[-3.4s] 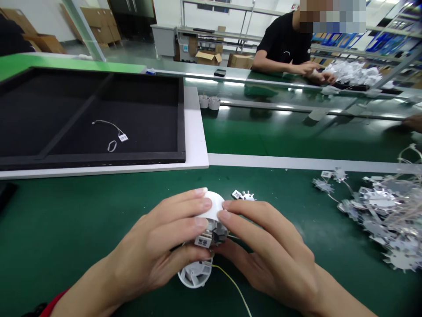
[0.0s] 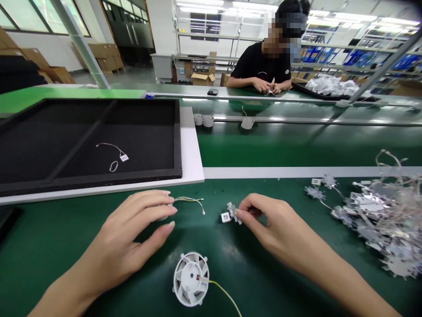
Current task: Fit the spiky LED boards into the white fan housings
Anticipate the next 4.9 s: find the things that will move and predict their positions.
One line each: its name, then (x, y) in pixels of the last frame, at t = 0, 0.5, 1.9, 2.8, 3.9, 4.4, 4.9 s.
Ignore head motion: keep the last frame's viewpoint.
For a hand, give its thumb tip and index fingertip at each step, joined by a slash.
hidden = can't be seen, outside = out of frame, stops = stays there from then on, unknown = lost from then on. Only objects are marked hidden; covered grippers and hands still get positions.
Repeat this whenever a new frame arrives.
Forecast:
white fan housing with LED board: (164, 211) (156, 208) stops
white fan housing: (191, 278) (191, 278) (191, 278) (191, 278) (191, 278) (193, 263) (188, 265)
spiky LED board: (233, 213) (202, 243) (191, 252) (195, 251) (206, 239) (207, 292) (193, 269)
left hand: (164, 221)/(177, 214) (200, 267)/(206, 217) (207, 256)/(206, 248) (207, 249)/(206, 241) outside/(199, 224) (193, 285)/(202, 227) (206, 307)/(203, 238)
right hand: (239, 209)/(242, 223) (214, 241)/(224, 259) (202, 248)/(208, 263) (204, 243)/(216, 276) (210, 242)/(236, 255) (206, 294)/(228, 294) (202, 252)/(226, 272)

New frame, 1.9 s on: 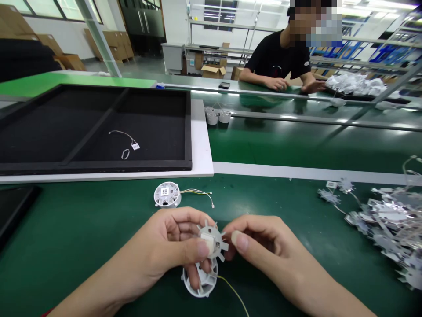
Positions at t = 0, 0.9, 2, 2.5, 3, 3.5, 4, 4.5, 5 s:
white fan housing: (200, 276) (200, 276) (200, 276) (202, 252) (200, 254) (202, 255) (203, 254) (202, 250) (201, 248)
spiky LED board: (212, 241) (215, 241) (222, 231) (219, 281) (209, 259) (202, 253) (202, 253) (202, 249) (201, 247)
left hand: (225, 247)/(219, 240) (223, 240)/(218, 233) (190, 303)/(208, 216) (201, 273)/(211, 219) (216, 295)/(215, 230) (197, 273)/(207, 245) (198, 275)/(208, 243) (199, 267)/(211, 237) (197, 262)/(211, 242)
right hand: (217, 239)/(220, 254) (220, 234)/(228, 267) (223, 234)/(247, 250) (217, 283)/(235, 286) (217, 243)/(236, 265) (214, 249)/(229, 268) (215, 248)/(232, 269) (230, 248)/(221, 261) (236, 247)/(219, 254)

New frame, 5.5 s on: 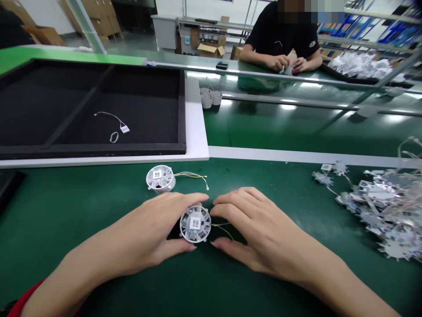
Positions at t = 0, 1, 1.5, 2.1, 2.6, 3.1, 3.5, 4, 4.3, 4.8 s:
white fan housing: (195, 224) (187, 211) (185, 212) (200, 233) (203, 229) (205, 228) (200, 224) (208, 221) (203, 222) (201, 225)
spiky LED board: (195, 223) (198, 207) (197, 204) (206, 216) (205, 221) (208, 215) (204, 209) (212, 211) (207, 207) (203, 208)
left hand: (189, 239)/(205, 200) (183, 223)/(197, 198) (184, 224)/(197, 197) (197, 255)/(209, 214) (196, 256)/(203, 207) (196, 256)/(206, 221) (195, 248)/(200, 211) (213, 251)/(218, 214) (205, 248)/(209, 208) (198, 242)/(206, 189)
right hand: (214, 236)/(211, 220) (214, 219)/(208, 210) (216, 245)/(197, 207) (219, 257)/(210, 219) (224, 249)/(224, 218) (222, 263)/(223, 229) (251, 234)/(232, 238) (231, 233)/(219, 244) (243, 218)/(232, 229) (248, 230)/(230, 236)

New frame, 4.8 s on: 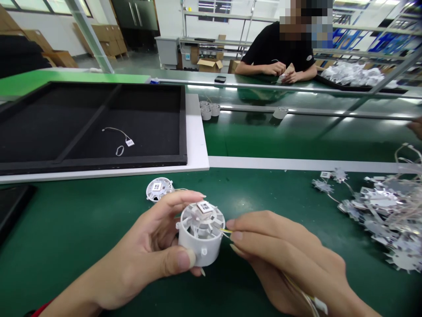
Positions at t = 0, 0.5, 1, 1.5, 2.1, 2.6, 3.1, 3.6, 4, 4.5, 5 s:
white fan housing: (200, 235) (198, 233) (199, 221) (203, 227) (206, 231) (209, 240) (207, 233) (210, 239) (209, 250) (207, 226) (201, 226)
spiky LED board: (202, 219) (200, 217) (201, 212) (205, 216) (209, 218) (211, 224) (208, 218) (210, 219) (207, 221) (208, 218) (201, 223)
left hand: (198, 252)/(205, 201) (194, 250)/(198, 210) (197, 242)/(198, 211) (203, 246)/(204, 211) (202, 249)/(205, 210) (203, 260)/(207, 215) (202, 251)/(207, 210) (200, 251)/(209, 209) (199, 252)/(216, 210) (206, 241)/(209, 215) (186, 227)/(192, 211)
right hand: (245, 240)/(228, 246) (241, 231)/(234, 240) (237, 231)/(227, 226) (232, 227)/(224, 239) (240, 236)/(227, 245) (245, 229)/(239, 250) (239, 240)/(225, 245) (237, 247)/(230, 244) (211, 311)/(211, 222) (213, 256)/(211, 219) (281, 257)/(240, 200)

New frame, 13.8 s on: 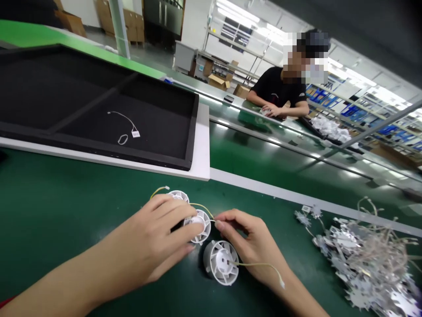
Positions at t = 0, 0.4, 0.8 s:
left hand: (191, 233)/(204, 231) (193, 227)/(197, 224) (197, 225)/(194, 223)
right hand: (217, 221)/(212, 228) (218, 241)/(216, 257) (208, 257)/(200, 273)

